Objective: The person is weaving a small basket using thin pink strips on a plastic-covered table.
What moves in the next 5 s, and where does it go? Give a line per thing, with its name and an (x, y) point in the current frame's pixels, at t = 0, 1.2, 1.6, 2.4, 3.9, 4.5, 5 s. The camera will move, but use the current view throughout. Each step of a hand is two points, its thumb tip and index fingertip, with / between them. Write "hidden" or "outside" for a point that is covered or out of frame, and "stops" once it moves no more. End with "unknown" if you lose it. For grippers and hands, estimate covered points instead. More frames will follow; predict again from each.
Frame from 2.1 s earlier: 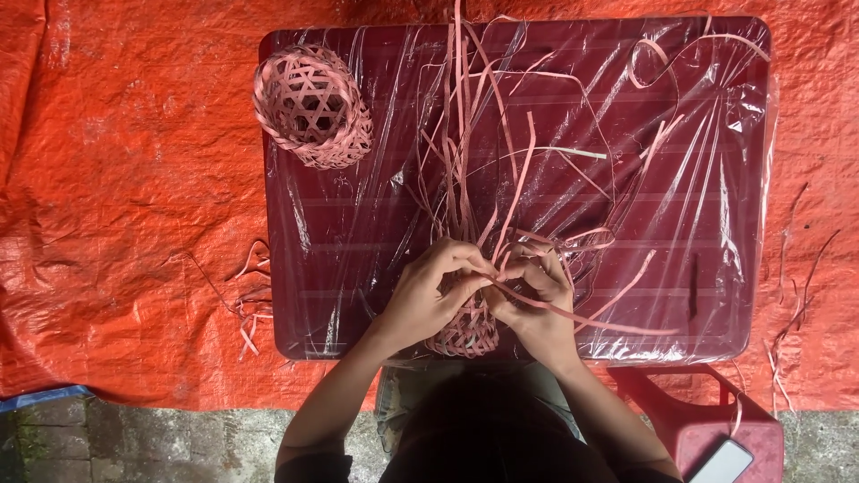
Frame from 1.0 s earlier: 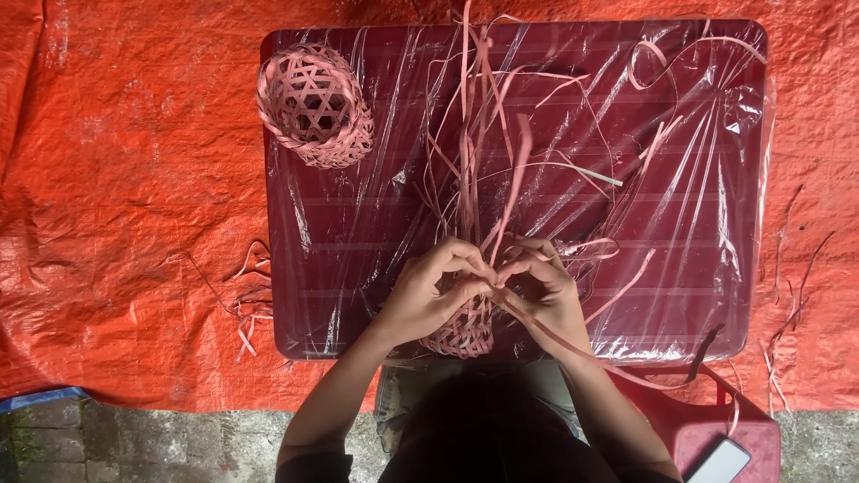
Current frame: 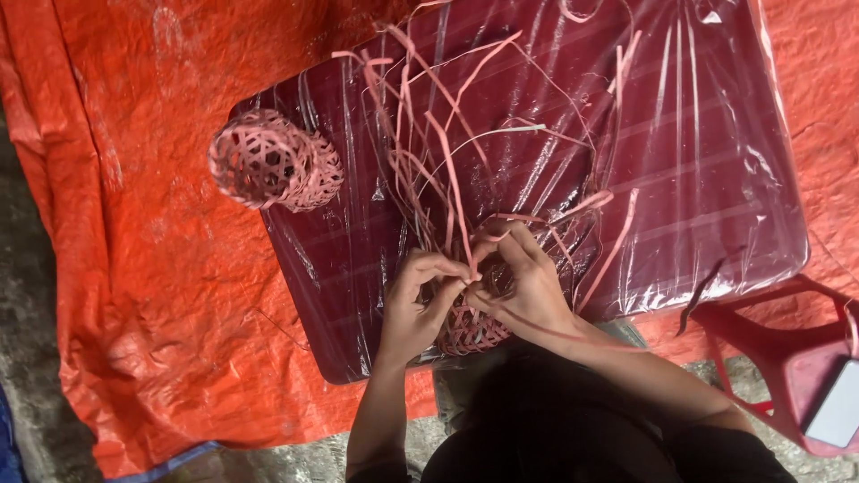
left hand: (465, 280)/(459, 269) (452, 286)/(451, 262) (464, 280)/(446, 253) (462, 277)/(459, 272) (459, 277)/(454, 262) (457, 282)/(457, 277) (459, 282)/(461, 281)
right hand: (465, 277)/(473, 260) (467, 276)/(471, 266) (472, 278)/(473, 268) (471, 269)/(476, 265) (460, 280)/(465, 278) stops

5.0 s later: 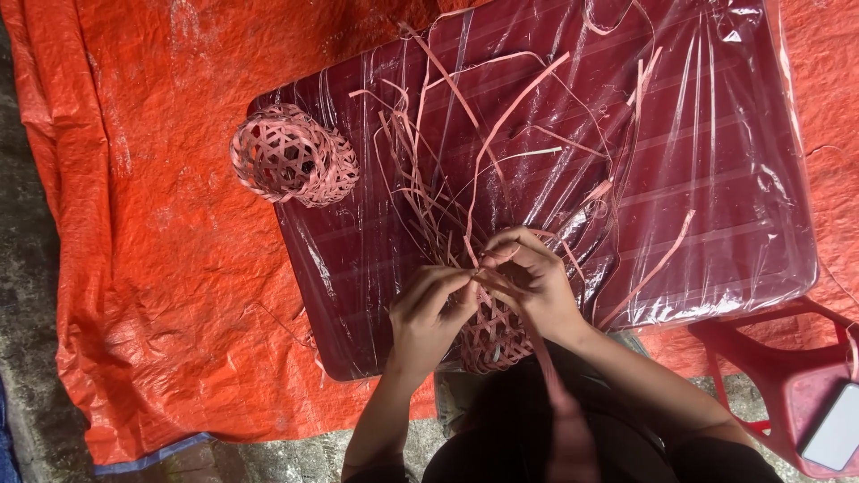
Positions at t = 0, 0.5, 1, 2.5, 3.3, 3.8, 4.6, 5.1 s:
partly woven pink basket with long loose strips: (493, 323) (498, 325) (499, 325) (496, 322) (494, 320) (493, 318) (487, 315) (488, 302)
left hand: (473, 280)/(476, 279) (473, 286)/(471, 284) (467, 285)/(475, 280) (474, 280)/(464, 267) (464, 262)/(476, 256) (454, 256)/(462, 233) (523, 386)/(438, 270) (509, 372)/(453, 257)
right hand: (478, 273)/(483, 271) (479, 275)/(483, 270) (485, 296)/(482, 269) (483, 281)/(492, 259) (492, 275)/(508, 268) (495, 270)/(512, 273) (498, 274)/(524, 259) (507, 254)/(518, 259)

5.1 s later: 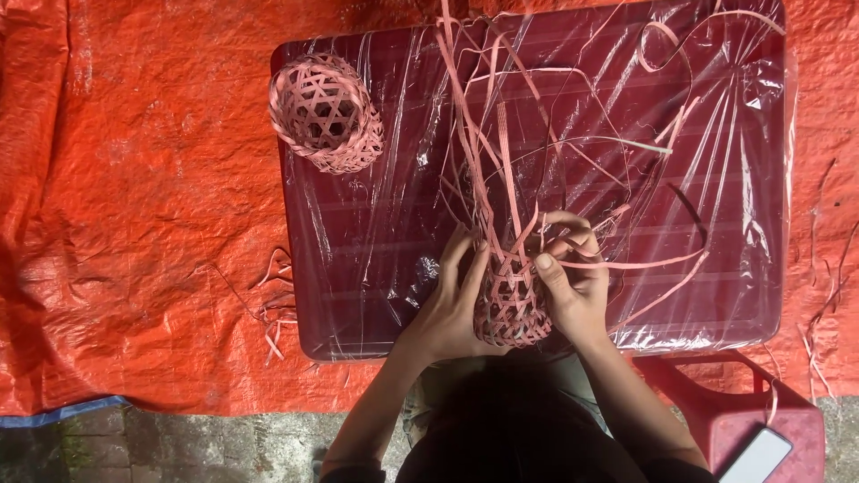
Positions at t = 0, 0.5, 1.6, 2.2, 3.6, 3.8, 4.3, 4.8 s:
partly woven pink basket with long loose strips: (511, 298) (515, 301) (510, 287) (511, 277) (508, 285) stops
left hand: (517, 369)/(486, 247) (511, 367)/(490, 259) (503, 329)/(451, 251) (499, 318)/(465, 238) (491, 253)/(499, 237) (496, 254)/(510, 234) (538, 343)/(498, 231) (531, 346)/(493, 240)
right hand: (541, 253)/(548, 260) (547, 249)/(557, 265) (565, 264)/(584, 238) (516, 269)/(537, 230) (513, 272)/(510, 275) (518, 269)/(517, 261) (527, 241)/(541, 239) (527, 249)/(543, 252)

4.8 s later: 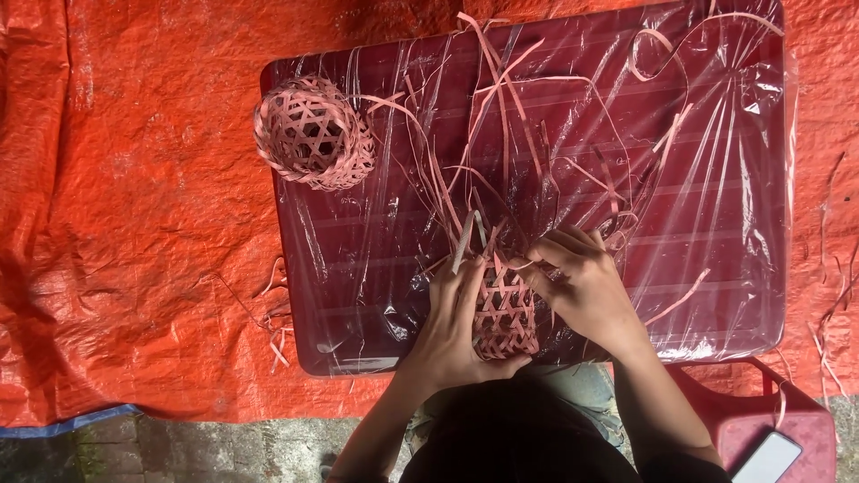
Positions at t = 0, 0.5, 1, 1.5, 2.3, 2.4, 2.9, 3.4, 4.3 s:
partly woven pink basket with long loose strips: (503, 307) (500, 309) (502, 315) (498, 321) (502, 322) (502, 321) (505, 320) (502, 320) (499, 327)
left hand: (525, 368)/(484, 262) (522, 364)/(474, 254) (525, 374)/(478, 257) (466, 266)/(449, 231) (486, 276)/(459, 256) (488, 275)/(487, 256) (487, 265)/(486, 212) (486, 263)/(492, 261) (484, 266)/(507, 257)
right hand: (517, 271)/(534, 274) (517, 269)/(527, 272) (503, 277)/(508, 270) (508, 285)/(504, 275) (509, 289)/(512, 275) (509, 286)/(510, 273) (514, 282)/(507, 269) (512, 279)/(509, 270) (506, 285)/(508, 274)

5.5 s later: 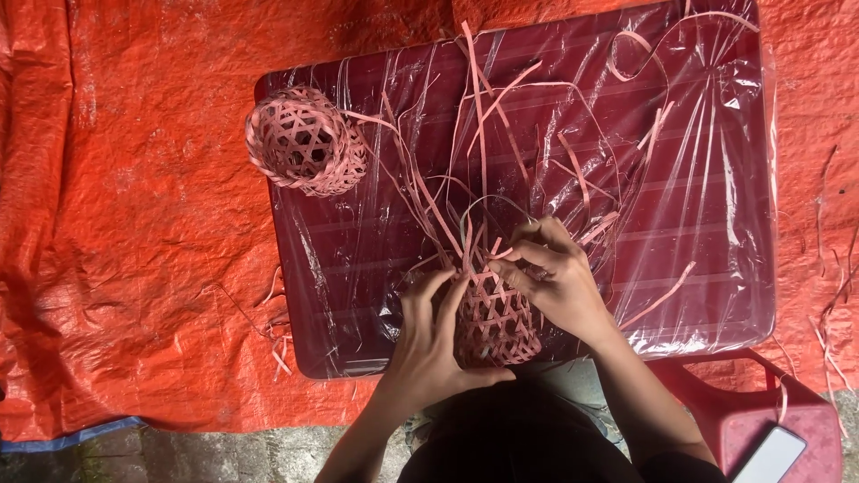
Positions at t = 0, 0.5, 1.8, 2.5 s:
partly woven pink basket with long loose strips: (498, 315) (495, 320) (501, 328) (541, 308)
left hand: (510, 379)/(468, 274) (502, 371)/(471, 276) (511, 381)/(479, 278) (539, 332)/(507, 267)
right hand: (495, 272)/(505, 264) (497, 304)/(495, 270) (520, 286)/(513, 284) (658, 306)/(653, 301)

